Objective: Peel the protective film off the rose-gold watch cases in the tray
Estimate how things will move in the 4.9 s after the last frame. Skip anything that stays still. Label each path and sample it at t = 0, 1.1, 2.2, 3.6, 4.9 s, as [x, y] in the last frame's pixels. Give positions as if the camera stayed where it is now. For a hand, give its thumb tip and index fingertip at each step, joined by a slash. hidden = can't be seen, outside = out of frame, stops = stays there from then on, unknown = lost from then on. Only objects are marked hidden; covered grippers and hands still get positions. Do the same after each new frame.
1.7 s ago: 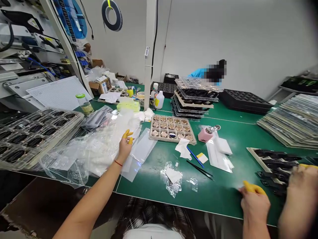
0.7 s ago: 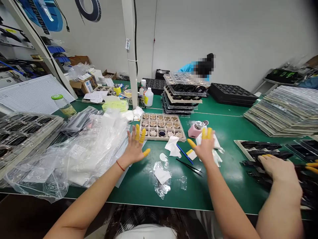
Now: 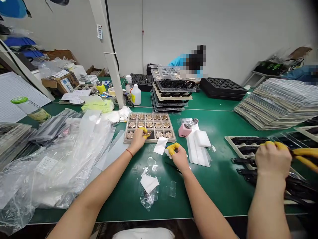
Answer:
rose-gold watch case: [158, 125] [158, 125] [145, 161] [144, 165] [57, 208]
clear protective film sheet: [117, 150] [117, 150] [117, 150] [117, 150] [118, 161]
small white wiping cloth: [169, 152] [161, 153] [176, 141] hidden [155, 157]
left hand: [149, 134]/[147, 133] [156, 127]/[156, 124] [149, 168]/[148, 154] [149, 170]/[150, 157] [63, 210]/[56, 201]
right hand: [169, 148]/[170, 150] [163, 152]/[160, 152] [173, 137]/[172, 135] [147, 164]/[143, 164] [116, 187]/[110, 179]

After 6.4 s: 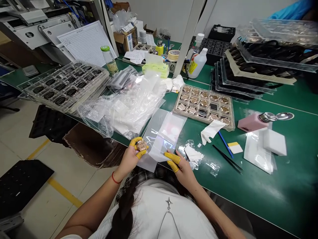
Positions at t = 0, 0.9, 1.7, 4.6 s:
rose-gold watch case: [142, 145] [139, 138] [144, 139] hidden
clear protective film sheet: [168, 136] [167, 137] [182, 125] [315, 147]
left hand: [147, 150]/[142, 139] [146, 142]/[140, 134] [147, 145]/[148, 133] unknown
right hand: [169, 162]/[162, 155] [170, 164]/[164, 156] [192, 143]/[185, 138] outside

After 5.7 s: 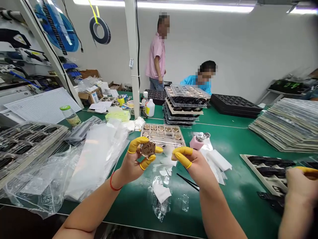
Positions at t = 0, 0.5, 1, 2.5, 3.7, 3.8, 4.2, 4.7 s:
rose-gold watch case: [148, 149] [162, 152] [153, 145] [153, 145] [161, 155] stops
clear protective film sheet: [166, 151] [166, 141] [161, 151] [156, 164] [159, 171] stops
left hand: [153, 157]/[148, 144] [161, 160]/[162, 147] [158, 153]/[155, 139] [158, 153]/[158, 140] [165, 164]/[167, 150] stops
right hand: [175, 153]/[170, 154] [172, 156]/[170, 160] [177, 151]/[174, 143] [171, 153]/[172, 156] [166, 153]/[164, 155] stops

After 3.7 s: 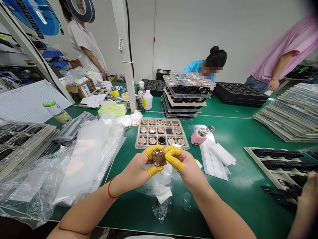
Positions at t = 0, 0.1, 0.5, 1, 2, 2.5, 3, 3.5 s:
rose-gold watch case: [160, 159] [160, 159] [160, 158] [159, 158] [159, 157] [160, 157] [176, 128] [161, 130]
clear protective film sheet: [157, 178] [157, 178] [157, 178] [156, 179] [155, 178] [155, 182] [134, 169] [123, 169]
left hand: [164, 168]/[166, 151] [164, 168]/[167, 151] [164, 168]/[167, 150] [164, 168]/[166, 151] [164, 166]/[164, 147] [166, 167]/[166, 148] [132, 147]/[134, 130] [124, 144]/[128, 130]
right hand: [165, 157]/[163, 158] [165, 157]/[163, 158] [165, 157]/[162, 157] [164, 158]/[162, 156] [165, 153]/[164, 153] [158, 158]/[153, 156] [177, 127]/[178, 125] [158, 131]/[160, 129]

